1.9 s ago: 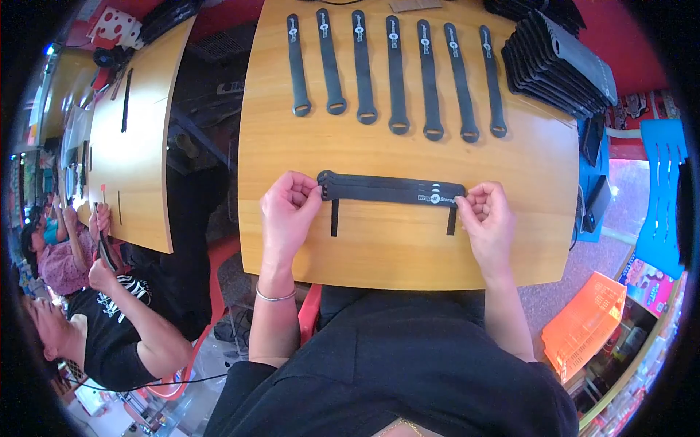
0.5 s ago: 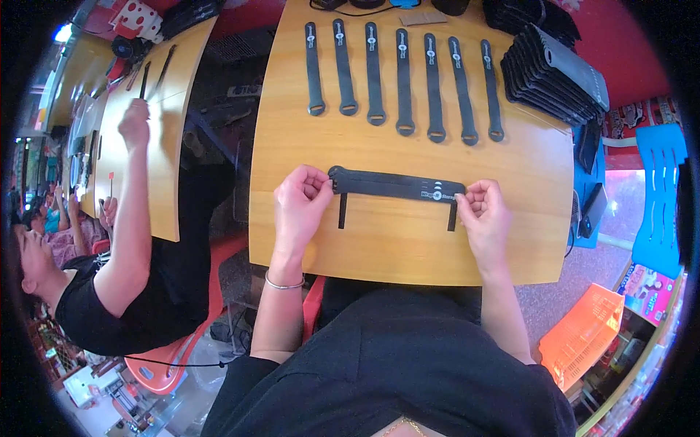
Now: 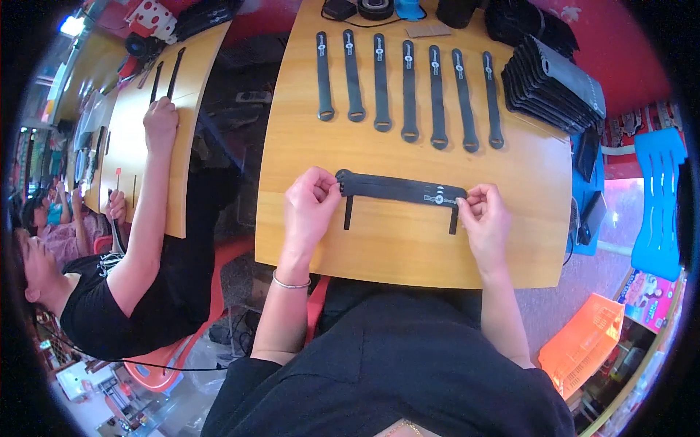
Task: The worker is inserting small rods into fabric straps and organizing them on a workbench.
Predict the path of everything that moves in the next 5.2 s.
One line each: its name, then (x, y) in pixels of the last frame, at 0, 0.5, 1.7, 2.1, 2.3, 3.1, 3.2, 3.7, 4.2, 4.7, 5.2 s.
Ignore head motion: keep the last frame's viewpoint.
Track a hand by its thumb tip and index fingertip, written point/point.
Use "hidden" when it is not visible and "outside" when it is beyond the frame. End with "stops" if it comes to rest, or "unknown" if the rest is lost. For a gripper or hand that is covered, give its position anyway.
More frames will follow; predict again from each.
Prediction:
black fabric strap with white logo: (323, 76) (323, 76) (323, 76) (323, 76) (296, 82) (297, 91) (362, 235) (407, 230) (398, 210) (400, 200) (401, 199)
left hand: (338, 185)/(334, 184) (341, 192)/(338, 181) (343, 154)/(334, 132) (323, 91)/(277, 74) (307, 100)/(276, 87) (282, 176)/(286, 168) (331, 225)/(338, 218) (353, 226)/(357, 216) (332, 200)/(335, 192) (334, 190)/(335, 181) (337, 188)/(336, 184)
right hand: (462, 199)/(474, 192) (467, 192)/(488, 173) (411, 213)/(399, 163) (484, 213)/(489, 178) (477, 214)/(481, 181) (395, 233)/(380, 174) (410, 231)/(393, 168) (460, 237)/(458, 228) (467, 222)/(463, 213) (472, 207)/(469, 200) (470, 207)/(473, 194)

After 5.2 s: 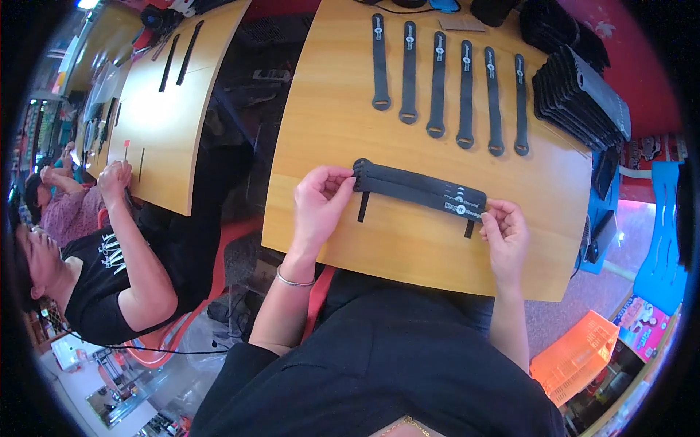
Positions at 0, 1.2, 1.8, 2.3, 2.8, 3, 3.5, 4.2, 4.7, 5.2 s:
right hand: (488, 212)/(492, 199) (485, 210)/(494, 198) (482, 209)/(492, 197) (480, 206)/(495, 195) (480, 205)/(500, 191) (480, 205)/(500, 191) (480, 205)/(503, 187) (477, 204)/(491, 187) (478, 204)/(492, 189) (488, 208)/(487, 202)

